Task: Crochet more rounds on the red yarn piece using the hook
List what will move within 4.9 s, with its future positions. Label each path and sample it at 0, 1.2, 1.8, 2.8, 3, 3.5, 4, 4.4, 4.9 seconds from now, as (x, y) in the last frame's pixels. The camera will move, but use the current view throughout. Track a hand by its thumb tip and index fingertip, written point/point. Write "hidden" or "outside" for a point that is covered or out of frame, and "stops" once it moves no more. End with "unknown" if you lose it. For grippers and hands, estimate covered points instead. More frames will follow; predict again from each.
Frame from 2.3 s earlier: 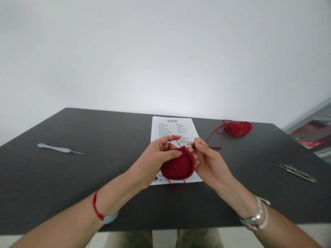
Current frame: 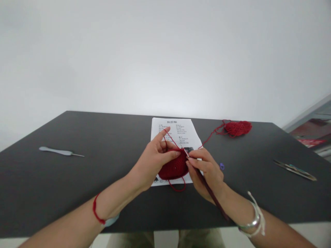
crochet hook with dark red handle: (205, 185) (219, 172) (199, 181) (211, 158) (211, 154) (211, 150) (203, 148) (202, 181) (214, 152)
left hand: (183, 153)/(171, 129) (180, 152)/(167, 127) (181, 153)/(166, 126) (181, 151)/(163, 123) (179, 151)/(163, 122) (178, 152)/(168, 123) (181, 152)/(169, 126) (185, 157)/(176, 130) (179, 154)/(176, 133)
right hand: (186, 165)/(184, 166) (192, 159)/(194, 164) (183, 162)/(179, 168) (191, 153)/(195, 154) (193, 152)/(198, 153) (194, 148)/(201, 152) (191, 144)/(198, 150) (182, 163)/(181, 168) (194, 151)/(198, 152)

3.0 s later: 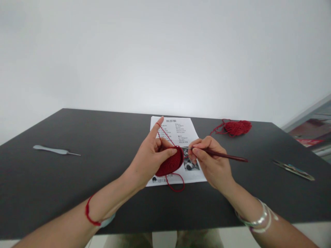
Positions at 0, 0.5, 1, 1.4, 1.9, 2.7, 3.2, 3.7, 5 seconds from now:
red crocheted piece: (171, 163) (169, 163) (173, 166) (172, 173) (171, 167) (161, 177) (171, 166) (170, 168) (173, 164)
crochet hook with dark red handle: (213, 154) (213, 149) (204, 147) (204, 182) (216, 151) (218, 154) (216, 155) (218, 157) (204, 182)
left hand: (179, 150)/(162, 120) (178, 151)/(168, 121) (181, 151)/(168, 124) (185, 157)/(175, 129) (179, 153)/(176, 131) (173, 164)/(183, 142) (184, 155)/(178, 131) (184, 156)/(179, 132) (184, 153)/(178, 132)
right hand: (193, 151)/(199, 153) (195, 147)/(203, 151) (192, 143)/(198, 149) (182, 163)/(181, 168) (194, 150)/(200, 151) (200, 159)/(205, 156) (194, 149)/(198, 150) (195, 155)/(201, 157) (186, 163)/(183, 169)

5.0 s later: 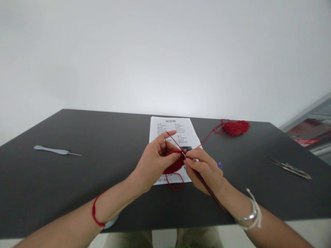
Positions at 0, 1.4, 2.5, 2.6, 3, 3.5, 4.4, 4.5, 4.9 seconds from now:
red crocheted piece: (174, 164) (176, 160) (167, 167) (165, 169) (161, 177) (167, 173) (171, 165) stops
crochet hook with dark red handle: (203, 182) (210, 150) (220, 156) (219, 157) (216, 158) (209, 152) (217, 156) (217, 158) (217, 165)
left hand: (184, 154)/(178, 133) (181, 150)/(177, 130) (177, 156)/(180, 137) (176, 157)/(180, 139) (174, 167)/(183, 151) (179, 161)/(184, 147) (181, 155)/(180, 137) (181, 154)/(179, 136) (181, 152)/(178, 134)
right hand: (186, 163)/(183, 169) (194, 150)/(200, 152) (195, 156)/(201, 156) (196, 158)/(202, 157) (199, 164)/(204, 160) (197, 153)/(201, 152) (195, 154)/(202, 156) (193, 154)/(199, 156) (191, 157)/(197, 161)

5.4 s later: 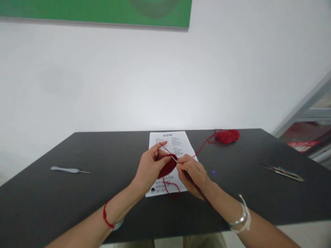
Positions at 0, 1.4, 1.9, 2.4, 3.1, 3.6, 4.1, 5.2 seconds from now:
red crocheted piece: (168, 167) (161, 112) (161, 116) (162, 117) (163, 116) (154, 120) (151, 132) (158, 114)
crochet hook with dark red handle: (190, 180) (228, 110) (229, 101) (218, 87) (212, 116) (228, 92) (227, 98) (219, 94)
left hand: (173, 157)/(169, 143) (170, 94)/(166, 79) (170, 100)/(172, 88) (171, 103)/(174, 90) (175, 92)/(172, 81) (167, 99)/(171, 86) (164, 118)/(177, 104) (171, 98)/(168, 85)
right hand: (179, 168)/(178, 175) (187, 99)/(192, 105) (190, 101)/(196, 106) (192, 93)/(202, 96) (181, 101)/(184, 101) (192, 102)/(202, 98) (198, 113)/(209, 107) (189, 98)/(198, 98)

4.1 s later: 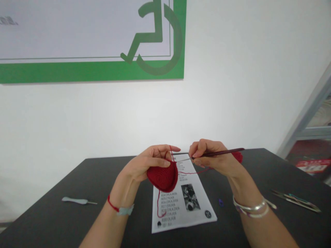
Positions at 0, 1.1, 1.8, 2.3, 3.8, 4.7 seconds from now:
red crocheted piece: (163, 176) (167, 161) (167, 164) (167, 156) (160, 173) (166, 164)
crochet hook with dark red handle: (210, 154) (205, 150) (194, 171) (200, 148) (206, 154) (198, 149)
left hand: (171, 166)/(180, 152) (175, 151)/(172, 137) (176, 152)/(173, 137) (171, 146)/(168, 132) (171, 163)/(176, 150) (176, 154)/(175, 144)
right hand: (194, 163)/(200, 160) (187, 151)/(193, 151) (178, 159)/(177, 166) (182, 147)/(186, 150) (188, 160)/(195, 159) (180, 148)/(185, 149)

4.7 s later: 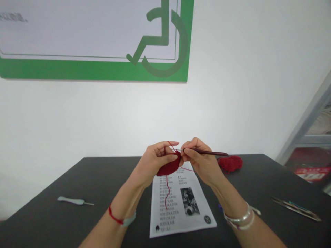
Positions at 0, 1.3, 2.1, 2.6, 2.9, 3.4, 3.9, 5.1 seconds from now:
red crocheted piece: (169, 165) (171, 168) (171, 158) (169, 162) (171, 167) (168, 167) (165, 177) (170, 165)
crochet hook with dark red handle: (203, 152) (197, 177) (211, 169) (216, 166) (199, 154) (207, 154) (214, 157) (212, 160)
left hand: (179, 156)/(179, 146) (181, 156)/(180, 145) (176, 150)/(174, 135) (175, 153)/(176, 141) (179, 154)/(175, 135) (175, 154)/(174, 138) (175, 166)/(181, 151) (179, 154)/(175, 142)
right hand: (185, 150)/(189, 151) (180, 161)/(179, 170) (187, 158)/(189, 162) (190, 160)/(192, 165) (184, 152)/(189, 156) (188, 154)/(194, 154) (195, 163)/(200, 161) (188, 156)/(193, 158)

